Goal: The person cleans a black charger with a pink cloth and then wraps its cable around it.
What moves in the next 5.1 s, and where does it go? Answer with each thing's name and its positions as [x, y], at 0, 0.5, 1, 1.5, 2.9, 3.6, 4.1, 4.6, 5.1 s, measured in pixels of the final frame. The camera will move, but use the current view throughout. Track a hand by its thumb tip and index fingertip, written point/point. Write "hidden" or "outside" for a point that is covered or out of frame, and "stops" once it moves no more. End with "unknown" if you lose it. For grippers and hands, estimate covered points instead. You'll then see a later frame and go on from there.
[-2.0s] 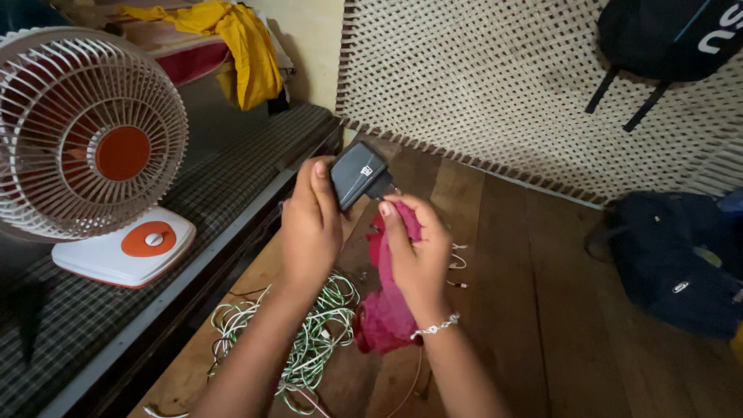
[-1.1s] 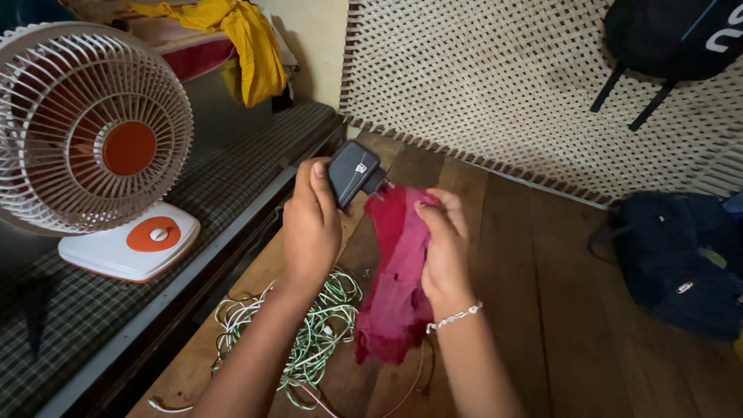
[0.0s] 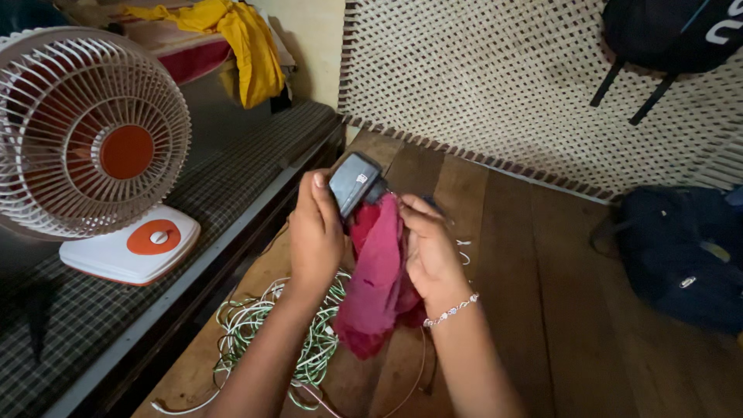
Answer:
black charger with cable: [353, 183] [361, 191] [347, 186] [344, 192] [395, 212] [378, 234] [354, 242] [353, 243] [347, 253]
pink cloth: [375, 275] [391, 280] [391, 271] [383, 277] [379, 300] [367, 306] [396, 262] [381, 286] [397, 282]
left hand: [320, 177]/[333, 177] [328, 183]/[340, 186] [317, 182]/[327, 183] [306, 177]/[337, 185] [383, 248]/[372, 245] [374, 223]/[383, 215] [317, 200]/[362, 231] [328, 201]/[357, 222] [328, 219]/[349, 233]
right hand: [402, 207]/[396, 197] [398, 204]/[398, 196] [422, 201]/[423, 194] [424, 202]/[423, 202] [423, 202]/[400, 209] [387, 220]/[368, 221] [427, 203]/[423, 193] [413, 214]/[409, 198] [436, 216]/[430, 212]

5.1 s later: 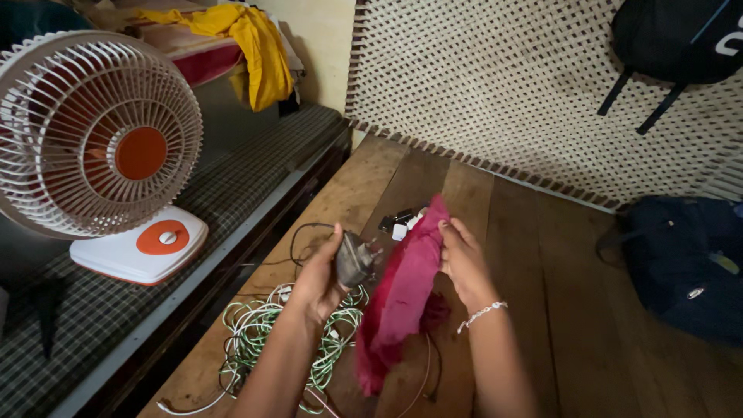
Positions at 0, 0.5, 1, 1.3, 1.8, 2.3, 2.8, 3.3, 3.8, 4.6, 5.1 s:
black charger with cable: [354, 260] [347, 284] [361, 280] [344, 242] [326, 226] [339, 234] [339, 232] [322, 213] [333, 225] [345, 268] [352, 219]
pink cloth: [403, 290] [401, 282] [404, 270] [391, 284] [404, 260] [399, 249] [390, 270] [365, 295] [377, 282] [403, 253] [374, 237]
left hand: [336, 225]/[357, 240] [341, 239]/[360, 251] [371, 235]/[377, 258] [358, 193]/[368, 218] [329, 167]/[354, 199] [323, 193]/[340, 194] [301, 188]/[336, 171] [284, 182]/[319, 161] [302, 181]/[340, 166] [359, 225]/[377, 221] [362, 173]/[366, 196]
right hand: [444, 226]/[437, 221] [420, 236]/[423, 208] [422, 214]/[438, 201] [392, 265]/[433, 184] [421, 197]/[410, 191] [393, 215]/[404, 164] [372, 222]/[364, 177] [348, 255]/[327, 235] [348, 219]/[343, 201] [420, 183]/[414, 173] [388, 320]/[383, 303]

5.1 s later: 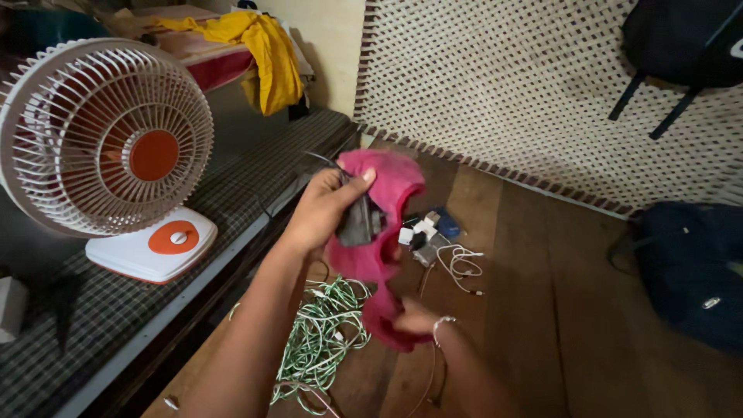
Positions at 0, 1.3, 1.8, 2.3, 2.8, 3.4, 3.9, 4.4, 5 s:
black charger with cable: [358, 219] [350, 240] [317, 243] [354, 234] [361, 253] [349, 238] [358, 218] [378, 242] [364, 229]
pink cloth: [381, 238] [374, 265] [402, 258] [408, 274] [396, 259] [397, 273] [371, 284] [392, 298] [394, 296]
left hand: [368, 174]/[372, 196] [364, 203]/[370, 209] [349, 213]/[358, 215] [332, 180]/[363, 186] [377, 210]/[387, 204] [339, 178]/[369, 188] [326, 188]/[354, 170] [358, 197]/[395, 195] [345, 175]/[378, 176]
right hand: [394, 323]/[389, 305] [413, 237]/[422, 168] [476, 191]/[435, 185] [415, 214]/[424, 178] [407, 240]/[414, 209] [431, 214]/[434, 195] [380, 231]/[392, 199] [394, 233]/[382, 207] [386, 226]/[373, 199]

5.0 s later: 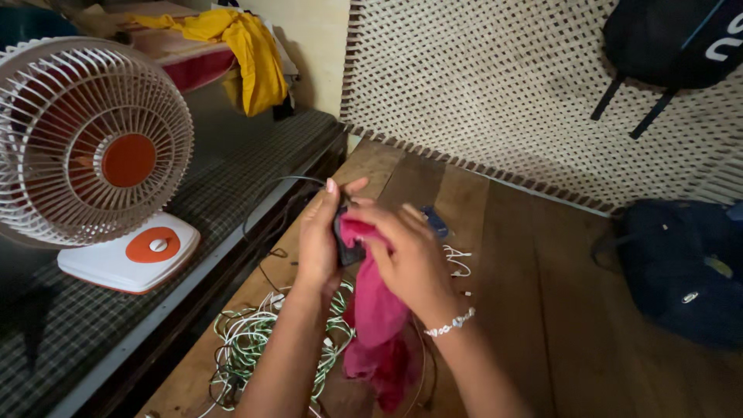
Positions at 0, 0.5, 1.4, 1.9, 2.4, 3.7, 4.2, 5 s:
black charger with cable: [348, 237] [331, 212] [322, 207] [325, 214] [318, 200] [327, 198] [350, 208] [385, 194]
pink cloth: [378, 308] [360, 327] [349, 278] [349, 288] [353, 307] [372, 324] [370, 281] [380, 300]
left hand: [328, 182]/[362, 183] [300, 167]/[341, 160] [296, 149]/[337, 154] [300, 155]/[348, 164] [280, 147]/[326, 154] [235, 171]/[311, 159] [273, 177]/[336, 170] [390, 248]/[358, 206]
right hand: [370, 235]/[356, 208] [346, 250]/[327, 230] [343, 181]/[333, 162] [352, 194]/[348, 171] [344, 227]/[342, 207] [367, 253]/[357, 236] [390, 206]/[396, 184] [404, 193]/[404, 196]

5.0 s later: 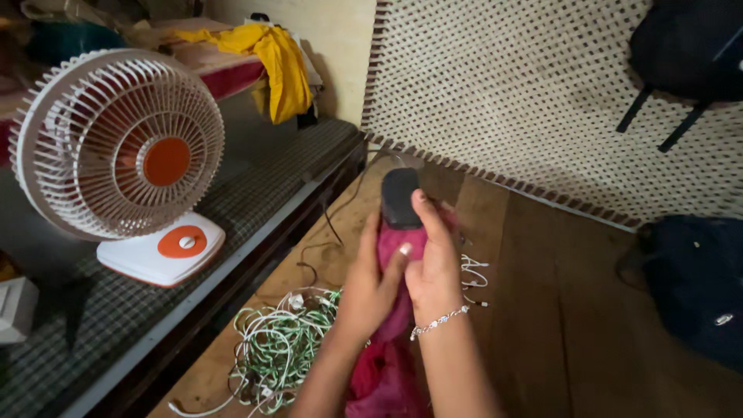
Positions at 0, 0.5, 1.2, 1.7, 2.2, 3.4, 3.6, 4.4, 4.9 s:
black charger with cable: [402, 197] [379, 229] [374, 204] [323, 223] [300, 233] [286, 212] [268, 220] [256, 228] [261, 250]
pink cloth: [392, 302] [337, 353] [348, 267] [338, 308] [311, 312] [333, 338] [342, 358] [337, 347] [324, 336]
left hand: [405, 250]/[375, 209] [350, 239]/[357, 200] [314, 250]/[336, 215] [315, 227]/[304, 215] [260, 228]/[268, 228] [262, 220]/[289, 212] [260, 232]/[289, 224] [264, 242]/[283, 223] [261, 251]/[274, 239]
right hand: [420, 198]/[420, 201] [402, 224]/[393, 197] [365, 208]/[373, 191] [309, 231]/[324, 208] [279, 246]/[303, 216] [265, 207]/[276, 185] [252, 220]/[261, 196] [239, 231]/[248, 207] [249, 260]/[254, 239]

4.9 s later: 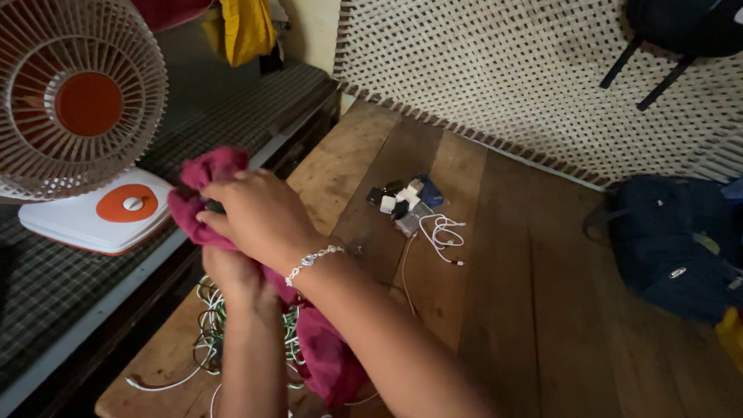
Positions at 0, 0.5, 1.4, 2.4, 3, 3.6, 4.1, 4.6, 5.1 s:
black charger with cable: [216, 208] [221, 204] [231, 196] [331, 182] [352, 161] [374, 139] [348, 130] [339, 149] [333, 143]
pink cloth: [296, 300] [199, 200] [279, 296] [309, 244] [343, 238] [323, 251] [338, 227] [408, 230] [352, 235]
left hand: [217, 208]/[232, 194] [198, 222]/[225, 198] [204, 210]/[237, 196] [310, 146]/[281, 103] [357, 166]/[338, 172] [337, 175]/[356, 162] [341, 125]/[362, 126] [333, 137]/[354, 146] [339, 124]/[339, 137]
right hand: [201, 219]/[207, 195] [193, 238]/[204, 232] [208, 192]/[224, 175] [341, 151]/[314, 146] [395, 120]/[378, 119] [392, 126]/[384, 120] [364, 184]/[374, 159] [463, 160]/[441, 155] [348, 175]/[362, 131]

